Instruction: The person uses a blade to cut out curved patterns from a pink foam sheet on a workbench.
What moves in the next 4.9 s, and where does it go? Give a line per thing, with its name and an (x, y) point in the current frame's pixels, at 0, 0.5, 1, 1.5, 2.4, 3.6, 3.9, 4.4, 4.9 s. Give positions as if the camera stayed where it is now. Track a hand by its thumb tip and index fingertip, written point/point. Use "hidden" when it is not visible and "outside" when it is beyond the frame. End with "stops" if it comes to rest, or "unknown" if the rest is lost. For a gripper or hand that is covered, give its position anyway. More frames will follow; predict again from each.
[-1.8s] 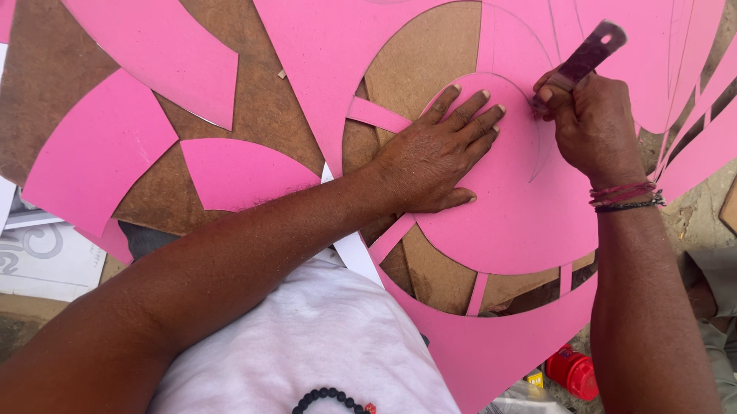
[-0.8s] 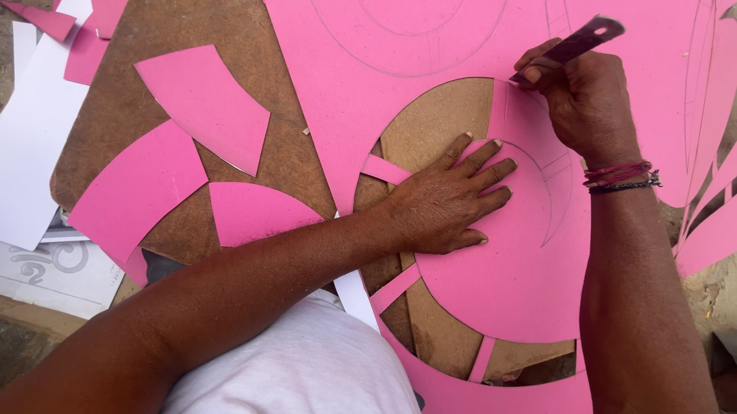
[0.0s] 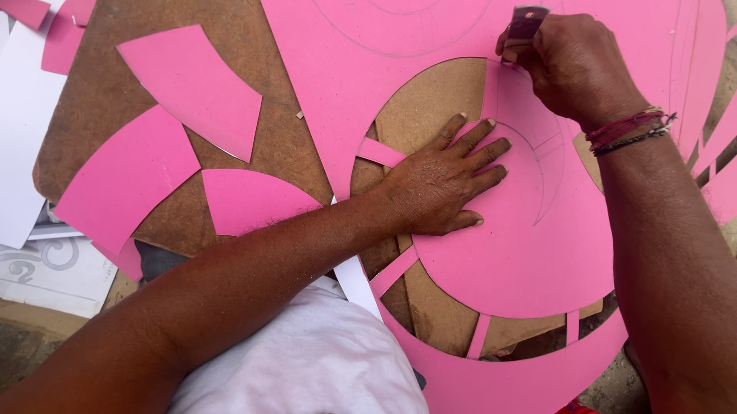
flat metal cutting blade: (523, 31) (538, 28) (557, 36) (570, 45) (585, 59) (612, 89) (611, 92) (656, 96) (572, 23)
right hand: (518, 52)/(513, 52) (524, 50)/(516, 52) (544, 59)/(536, 68) (557, 69)/(550, 82) (561, 78)/(551, 87) (571, 107)/(565, 114) (570, 111)/(565, 119) (598, 104)/(586, 110) (533, 43)/(527, 45)

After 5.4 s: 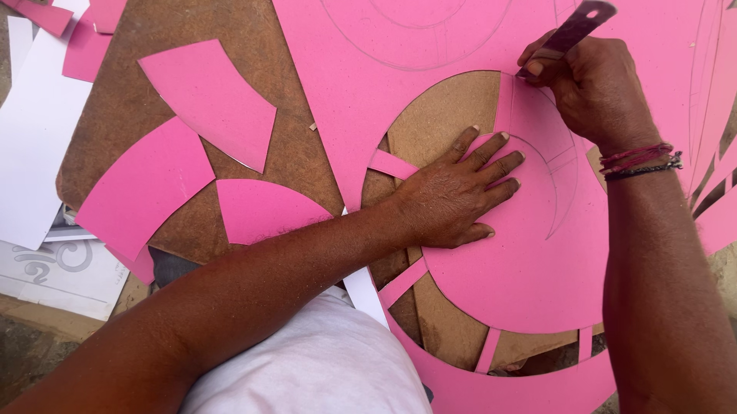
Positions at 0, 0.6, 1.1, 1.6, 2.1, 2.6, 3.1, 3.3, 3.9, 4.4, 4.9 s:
flat metal cutting blade: (565, 38) (543, 50) (564, 49) (588, 59) (612, 85) (615, 99) (650, 123) (633, 137) (614, 153) (632, 159) (599, 44)
left hand: (491, 237)/(512, 181) (489, 231)/(509, 177) (490, 232)/(508, 179) (489, 231)/(507, 178) (488, 231)/(507, 178) (487, 230)/(506, 178) (486, 229)/(507, 177) (485, 231)/(506, 179) (483, 231)/(504, 179) (487, 230)/(507, 178) (490, 218)/(497, 173)
right hand: (534, 60)/(529, 62) (543, 59)/(529, 65) (558, 73)/(551, 89) (563, 84)/(557, 98) (577, 109)/(569, 118) (579, 123)/(576, 133) (600, 127)/(602, 128) (588, 135)/(588, 138) (569, 151)/(561, 152) (585, 138)/(576, 134) (550, 57)/(549, 58)

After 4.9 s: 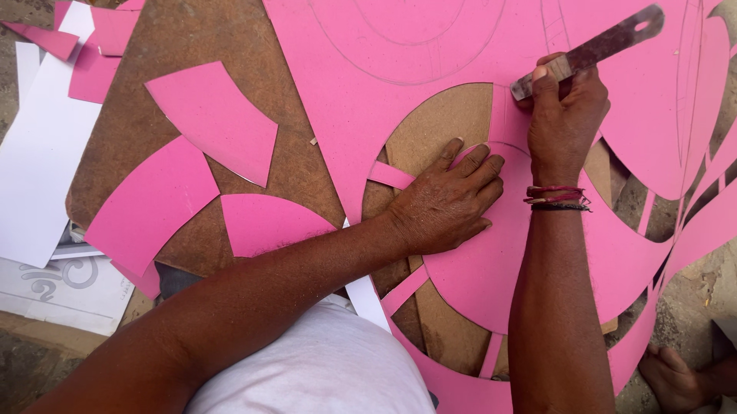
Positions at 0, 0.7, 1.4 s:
flat metal cutting blade: (588, 53) (544, 55) (618, 97)
right hand: (540, 67)/(539, 68) (538, 64)/(529, 71) (548, 111)/(542, 112)

